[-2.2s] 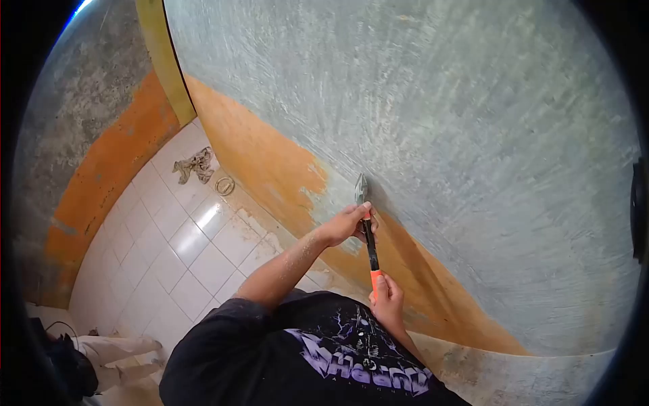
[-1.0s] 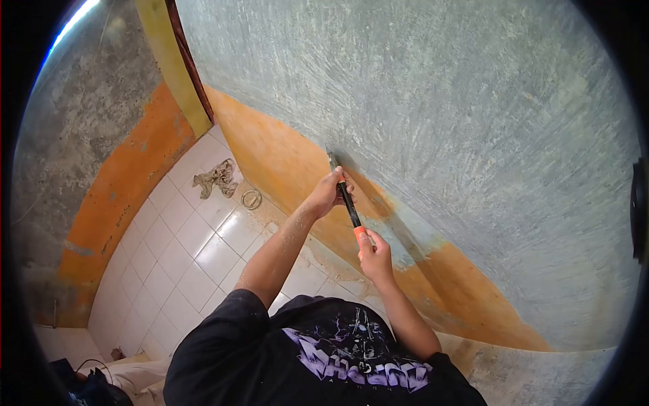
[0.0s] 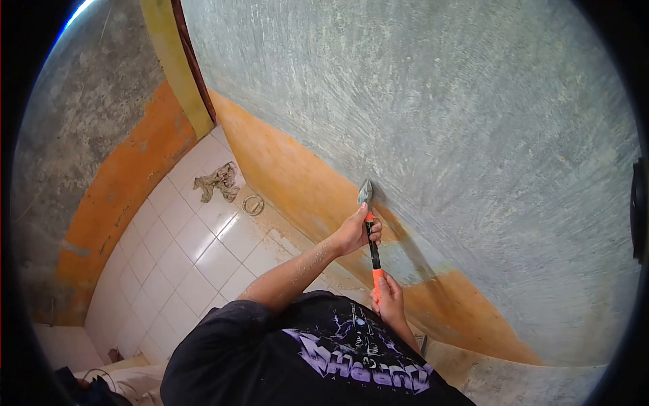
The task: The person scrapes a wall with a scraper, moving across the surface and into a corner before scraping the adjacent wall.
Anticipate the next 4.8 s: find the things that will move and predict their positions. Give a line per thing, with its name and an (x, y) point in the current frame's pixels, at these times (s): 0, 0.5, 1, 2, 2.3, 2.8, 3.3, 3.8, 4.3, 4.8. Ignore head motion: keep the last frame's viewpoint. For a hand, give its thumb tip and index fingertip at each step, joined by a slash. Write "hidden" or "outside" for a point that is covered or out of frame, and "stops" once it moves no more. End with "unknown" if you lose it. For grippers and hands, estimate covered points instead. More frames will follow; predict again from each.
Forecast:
black and orange long-handled scraper: (372, 240) (369, 241) (357, 229) (333, 220) (356, 241) (361, 243) (359, 242) (363, 241) (363, 234) (367, 237)
left hand: (364, 202)/(374, 217) (364, 203)/(373, 220) (352, 192)/(361, 206) (334, 182)/(338, 200) (359, 201)/(362, 219) (361, 204)/(365, 221) (361, 203)/(365, 220) (362, 202)/(367, 219) (358, 195)/(368, 208) (361, 198)/(370, 215)
right hand: (381, 279)/(374, 272) (374, 281)/(370, 275) (364, 270)/(359, 263) (329, 259)/(326, 257) (353, 278)/(347, 275) (360, 279)/(356, 276) (357, 277)/(353, 275) (364, 277)/(359, 275) (368, 270)/(361, 272) (372, 277)/(366, 279)

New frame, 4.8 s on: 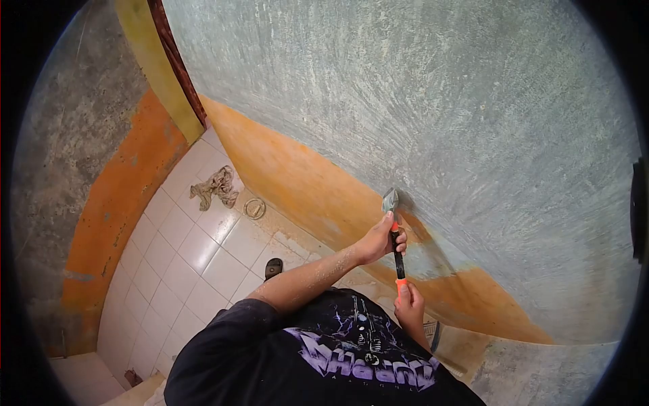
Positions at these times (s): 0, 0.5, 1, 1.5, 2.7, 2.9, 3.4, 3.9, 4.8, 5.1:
black and orange long-handled scraper: (396, 248) (392, 246) (382, 239) (365, 226) (308, 192) (323, 206) (328, 205) (321, 199) (301, 193) (335, 211)
left hand: (390, 210)/(399, 226) (384, 207)/(393, 221) (372, 199)/(384, 213) (354, 185)/(367, 199) (299, 151)/(307, 165) (318, 165)/(324, 182) (322, 165)/(329, 181) (311, 158)/(322, 175) (295, 152)/(301, 170) (331, 168)/(336, 186)
right hand: (403, 285)/(396, 287) (397, 282)/(390, 285) (390, 276)/(384, 281) (375, 263)/(370, 266) (319, 229)/(314, 232) (330, 246)/(324, 246) (335, 245)/(330, 250) (328, 236)/(325, 244) (306, 231)/(305, 235) (340, 251)/(336, 253)

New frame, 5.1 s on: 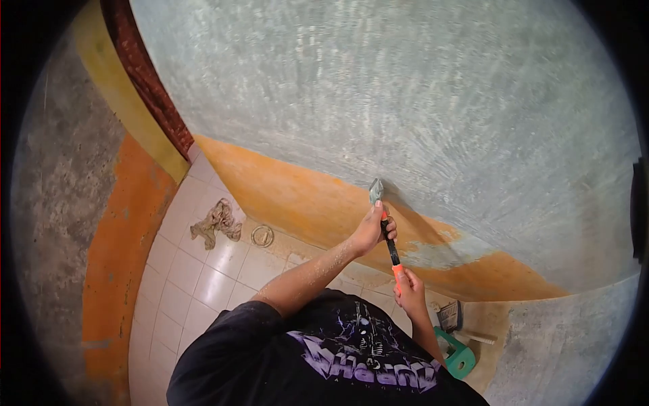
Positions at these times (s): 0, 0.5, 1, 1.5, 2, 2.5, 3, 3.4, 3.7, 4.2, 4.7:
black and orange long-handled scraper: (388, 238) (401, 240) (394, 239) (367, 221) (390, 237) (394, 237) (395, 237) (398, 238) (377, 226) (390, 237) (373, 226)
left hand: (378, 200)/(386, 216) (386, 204)/(396, 218) (382, 202)/(390, 216) (346, 186)/(359, 197) (377, 201)/(386, 215) (379, 201)/(389, 215) (380, 201)/(390, 215) (384, 204)/(393, 217) (356, 191)/(369, 202) (378, 202)/(386, 216) (352, 190)/(365, 202)
right hand: (400, 271)/(393, 273) (414, 272)/(409, 272) (405, 270)/(400, 273) (384, 252)/(380, 255) (402, 269)/(397, 269) (408, 269)/(405, 275) (410, 267)/(405, 272) (412, 269)/(407, 272) (395, 254)/(392, 258) (402, 270)/(397, 270) (390, 256)/(386, 260)

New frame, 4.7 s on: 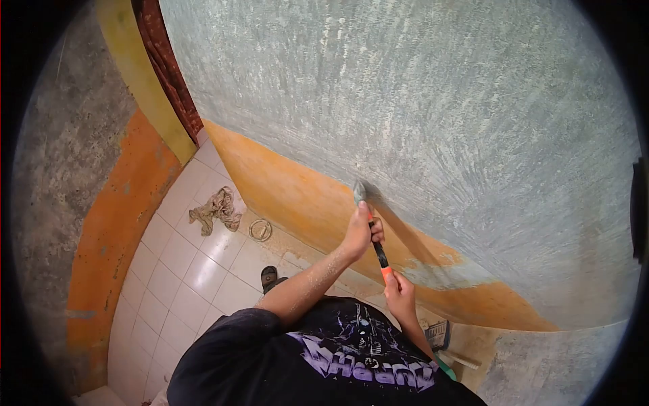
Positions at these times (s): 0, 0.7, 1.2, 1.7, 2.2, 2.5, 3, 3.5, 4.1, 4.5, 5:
black and orange long-handled scraper: (376, 241) (355, 232) (329, 213) (302, 199) (272, 181) (280, 195) (296, 202) (283, 194) (255, 176) (224, 155) (202, 140)
left hand: (360, 200)/(372, 215) (341, 190)/(352, 207) (310, 173)/(324, 189) (285, 161)/(297, 175) (256, 147)/(267, 160) (268, 158)/(277, 173) (285, 165)/(294, 180) (273, 157)/(282, 172) (244, 140)/(253, 154) (213, 125)/(223, 137) (192, 114)/(202, 124)
right hand: (390, 274)/(384, 278) (366, 269)/(363, 272) (345, 248)/(346, 250) (317, 231)/(319, 238) (285, 210)/(284, 219) (292, 230)/(290, 236) (307, 236)/(304, 241) (294, 227)/(293, 231) (265, 208)/(267, 213) (232, 180)/(236, 187) (209, 162)/(213, 168)

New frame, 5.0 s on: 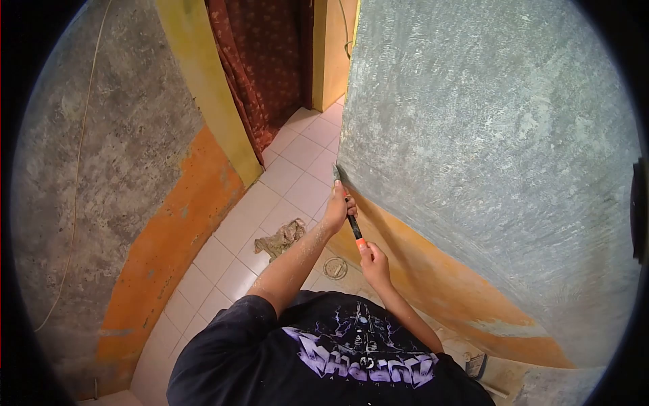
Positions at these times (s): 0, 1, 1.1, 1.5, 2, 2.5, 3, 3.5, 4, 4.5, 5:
black and orange long-handled scraper: (350, 216) (446, 296) (447, 295) (443, 294) (438, 291) (430, 286) (413, 272) (376, 240) (340, 216) (378, 250) (426, 288)
left hand: (336, 180)/(346, 193) (454, 267)/(451, 277) (455, 268)/(451, 278) (451, 265)/(448, 276) (446, 262)/(443, 273) (438, 255)/(436, 267) (417, 238)/(415, 251) (371, 204)/(375, 218) (333, 180)/(338, 195) (381, 214)/(381, 228) (437, 258)/(432, 269)
right hand: (363, 246)/(362, 250) (446, 322)/(439, 320) (447, 321)/(440, 320) (442, 321)/(436, 321) (436, 319)/(431, 318) (429, 314)/(425, 313) (414, 301)/(410, 302) (383, 271)/(382, 272) (348, 245)/(346, 250) (377, 283)/(373, 285) (420, 316)/(413, 315)

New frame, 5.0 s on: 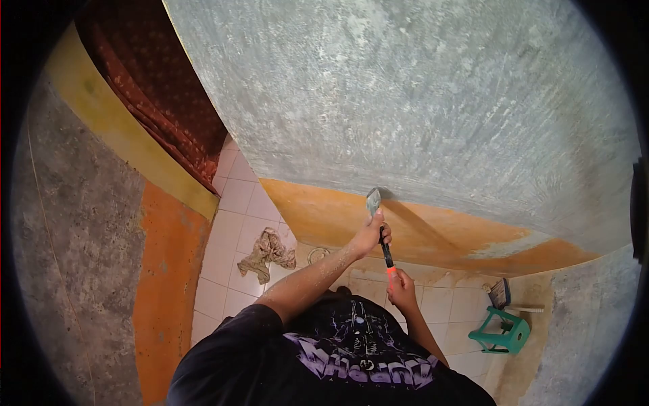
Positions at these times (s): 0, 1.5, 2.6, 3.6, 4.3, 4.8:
black and orange long-handled scraper: (384, 243) (376, 235) (318, 219) (306, 220) (307, 221) (301, 220)
left hand: (380, 209)/(382, 222) (366, 203)/(370, 215) (301, 187)/(309, 200) (293, 187)/(298, 200) (293, 188)/(297, 200) (288, 187)/(293, 200)
right hand: (393, 272)/(387, 273) (391, 262)/(389, 264) (337, 244)/(340, 248) (323, 249)/(324, 251) (322, 250)/(325, 252) (315, 250)/(319, 252)

